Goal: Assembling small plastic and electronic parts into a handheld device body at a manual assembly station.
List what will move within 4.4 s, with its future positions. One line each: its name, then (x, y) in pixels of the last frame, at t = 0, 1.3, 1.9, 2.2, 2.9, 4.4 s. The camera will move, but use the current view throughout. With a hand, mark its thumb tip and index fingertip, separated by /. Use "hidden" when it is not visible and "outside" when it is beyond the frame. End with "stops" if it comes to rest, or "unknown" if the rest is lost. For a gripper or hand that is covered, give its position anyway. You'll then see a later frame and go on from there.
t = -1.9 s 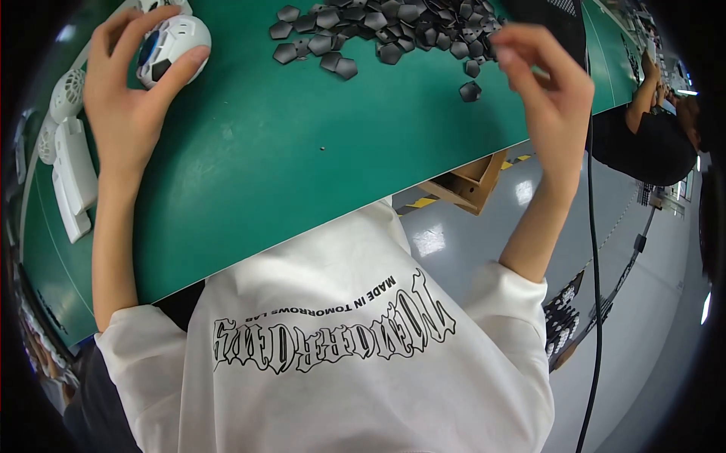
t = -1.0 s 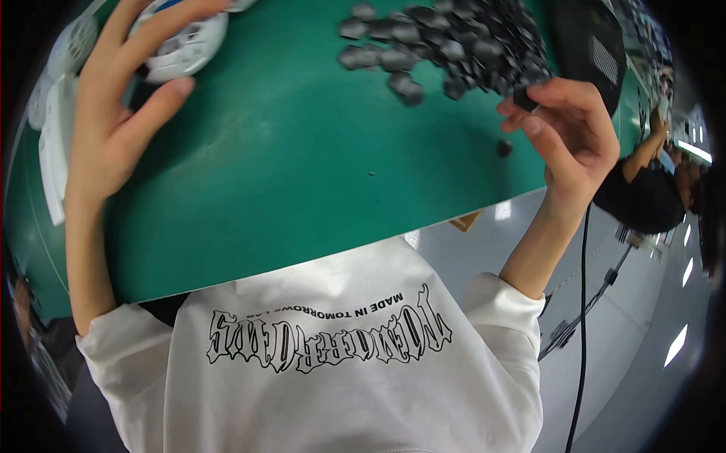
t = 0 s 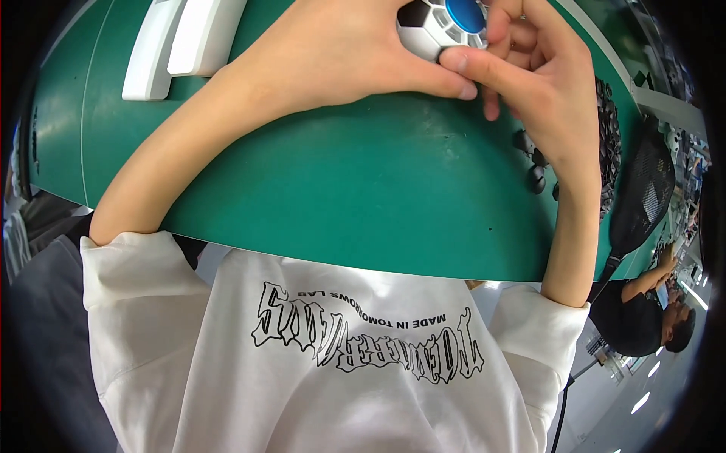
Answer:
white handheld fan with blue cap: (445, 27) outside (438, 15) (445, 33) (470, 77) hidden
black pentagon piece: hidden (569, 180) (534, 108) (476, 33) (445, 49) hidden
left hand: (462, 86)/outside (343, 12)/outside (378, 14)/outside (395, 25)/outside (419, 44)/(421, 10) unknown
right hand: (437, 57)/(494, 39) (567, 189)/(572, 174) (617, 161)/(617, 158) (492, 37)/(500, 37) (449, 52)/(476, 37) (579, 118)/(580, 100)

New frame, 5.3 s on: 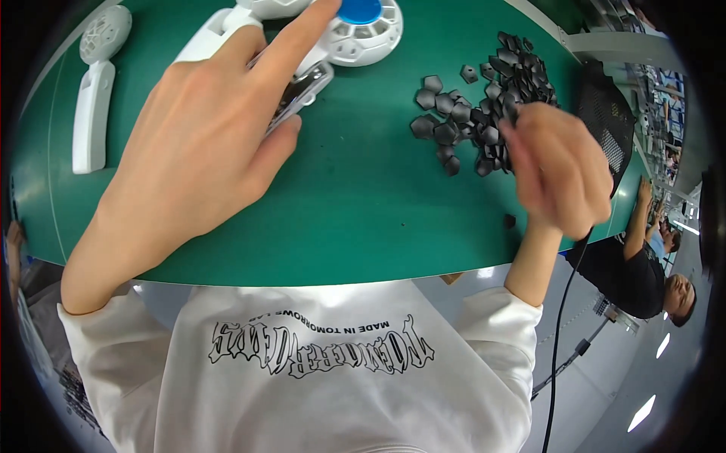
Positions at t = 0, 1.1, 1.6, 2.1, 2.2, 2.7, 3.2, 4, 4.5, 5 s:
white handheld fan with blue cap: (318, 66) (352, 111) (323, 118) (292, 99) (301, 91) (321, 89) (338, 90) (376, 94) (338, 95) (313, 120)
black pentagon piece: (509, 113) (386, 58) (373, 61) (346, 74) (348, 84) (340, 91) (343, 88) (352, 109) hidden hidden
black pentagon piece: hidden hidden hidden hidden hidden (494, 68) (496, 53) (404, 113) (388, 111) (376, 113)
left hand: (277, 120)/(347, 3) (344, 114)/outside (324, 59)/outside (325, 79)/outside (317, 93)/(390, 6) (307, 108)/(411, 33) (299, 110)/(412, 14) (385, 134)/(385, 62) (380, 119)/(391, 57) (337, 167)/(411, 125)
right hand: (500, 114)/(527, 113) (399, 68)/(410, 44) (369, 65)/(400, 23) (410, 52)/(440, 24) (511, 70)/(516, 48) (501, 72)/(503, 54) (506, 47)/(509, 41) (419, 111)/(435, 91) (404, 105)/(425, 99) (478, 81)/(482, 66)

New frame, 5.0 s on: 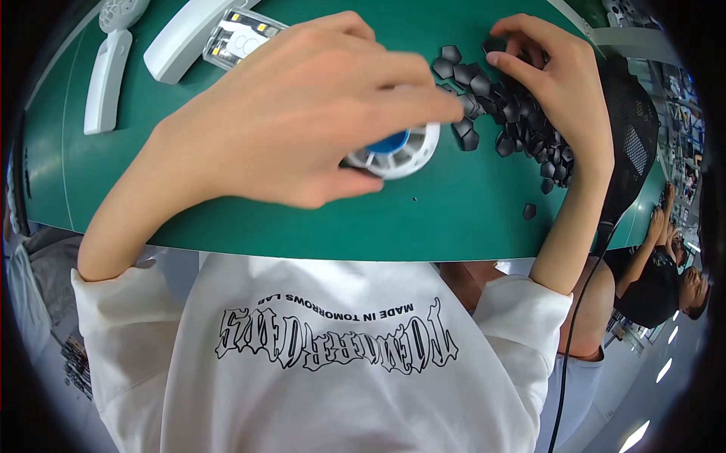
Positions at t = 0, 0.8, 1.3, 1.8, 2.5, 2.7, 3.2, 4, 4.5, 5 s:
white handheld fan with blue cap: (329, 96) (396, 90) (376, 103) (368, 79) (340, 51) (342, 45) (322, 53) (329, 40) (324, 38) (288, 79)
black pentagon piece: (392, 82) (367, 87) hidden hidden hidden hidden hidden hidden hidden hidden
black pentagon piece: (495, 45) (421, 117) (384, 142) (355, 144) hidden hidden hidden hidden hidden hidden
black pentagon piece: hidden hidden hidden (520, 45) (354, 79) (355, 77) (304, 85) (215, 73) (227, 73) hidden
black pentagon piece: hidden hidden hidden hidden hidden hidden hidden hidden (497, 65) (315, 58)
left hand: (354, 139)/(429, 94) (394, 126)/(470, 55) (417, 166)/(493, 94) (370, 159)/(433, 85) (303, 131)/(328, 23) (305, 112)/(322, 13) (291, 109)/(336, 28) (247, 61)/(282, 3) (252, 59)/(283, 7) (270, 76)/(285, 20)
right hand: (497, 53)/(499, 38) (440, 126)/(440, 111) (403, 144)/(434, 106) (527, 47)/(530, 34) (387, 86)/(387, 70) (379, 72)/(383, 68) (327, 54)/(360, 43) (501, 61)/(505, 57) (518, 73)/(490, 31) (347, 80)/(329, 61)

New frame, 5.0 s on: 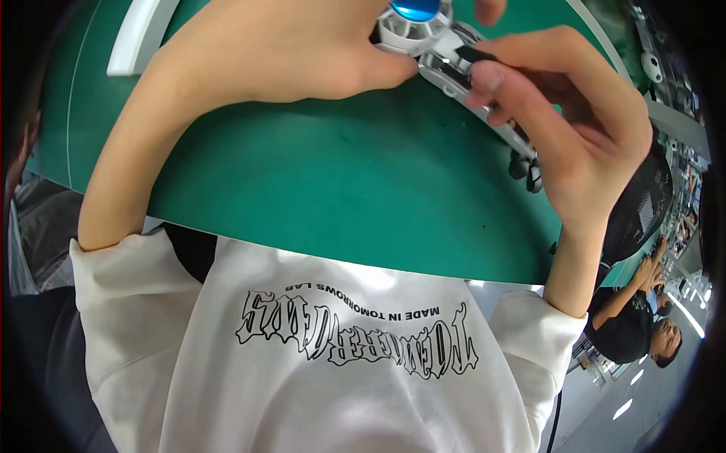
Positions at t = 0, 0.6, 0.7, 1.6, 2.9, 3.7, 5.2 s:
white handheld fan with blue cap: (454, 62) (479, 80) (481, 83) (433, 62) hidden hidden hidden
white handheld fan with blue cap: outside outside outside outside hidden (436, 65) (477, 84)
black pentagon piece: (474, 55) (452, 49) (451, 52) hidden hidden hidden hidden
black pentagon piece: hidden hidden hidden hidden (553, 125) (570, 184) hidden
left hand: (423, 49)/(490, 16) (435, 53)/(502, 3) (432, 52)/(494, 3) (398, 55)/outside outside (425, 81)/(447, 3) (548, 78)/(564, 30)
right hand: (492, 87)/(491, 65) (468, 45)/(492, 36) (464, 51)/(492, 38) (436, 115)/(471, 33) (553, 133)/(562, 116) (553, 180)/(575, 188) (546, 85)/(564, 82)

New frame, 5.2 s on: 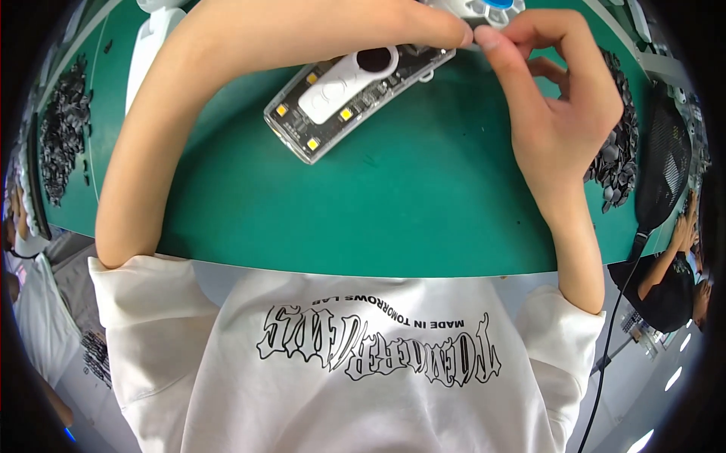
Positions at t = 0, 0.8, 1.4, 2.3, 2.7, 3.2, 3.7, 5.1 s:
white handheld fan with blue cap: (391, 68) (345, 62) (417, 34) (430, 19) (446, 21) (449, 24) (460, 29) (466, 46)
black pentagon piece: hidden (412, 33) (409, 24) (403, 10) (419, 13) (425, 16) hidden hidden
black pentagon piece: hidden hidden hidden (451, 59) (462, 63) (475, 68) (462, 63) hidden
left hand: (465, 27)/outside (402, 30)/outside (336, 28)/outside (417, 61)/outside (427, 53)/outside (433, 70)/(480, 8) (440, 65)/(468, 12) (429, 87)/(450, 31)
right hand: (486, 39)/(504, 28) (427, 40)/(463, 11) (500, 106)/(496, 86) (472, 60)/(478, 42) (480, 75)/(476, 61) (481, 78)/(488, 56) (468, 75)/(500, 47) (485, 58)/(499, 54)

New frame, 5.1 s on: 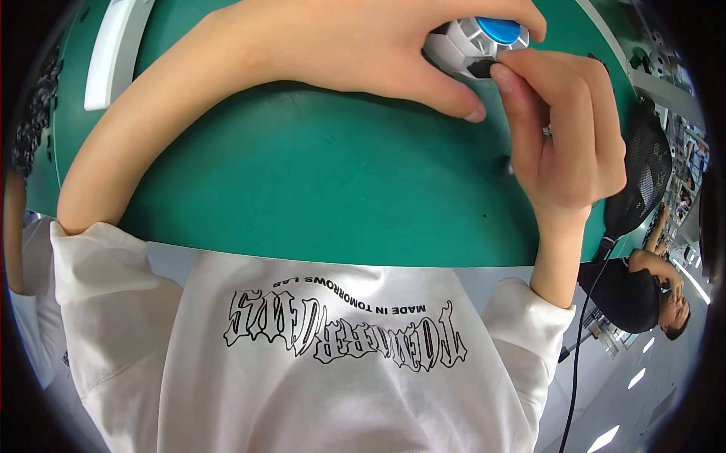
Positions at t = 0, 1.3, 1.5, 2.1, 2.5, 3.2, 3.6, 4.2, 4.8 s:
white handheld fan with blue cap: (476, 45) (443, 51) (437, 50) (418, 49) (422, 47) (415, 38) (386, 32) (436, 38) (405, 28)
black pentagon piece: hidden (525, 176) (524, 180) (472, 105) (470, 100) (405, 66) (363, 50) hidden hidden
black pentagon piece: hidden hidden hidden hidden hidden hidden hidden (529, 109) (520, 25)
left hand: (432, 79)/(458, 29) (347, 60)/outside (343, 68)/outside (364, 79)/(429, 24) (355, 68)/(429, 21) (370, 90)/(380, 26) (347, 66)/(401, 13) outside outside
right hand: (494, 60)/(512, 58) (518, 174)/(530, 179) (514, 178)/(531, 185) (465, 113)/(466, 75) (474, 110)/(477, 81) (421, 69)/(426, 53) (409, 69)/(440, 38) (543, 111)/(544, 93) (513, 32)/(516, 10)

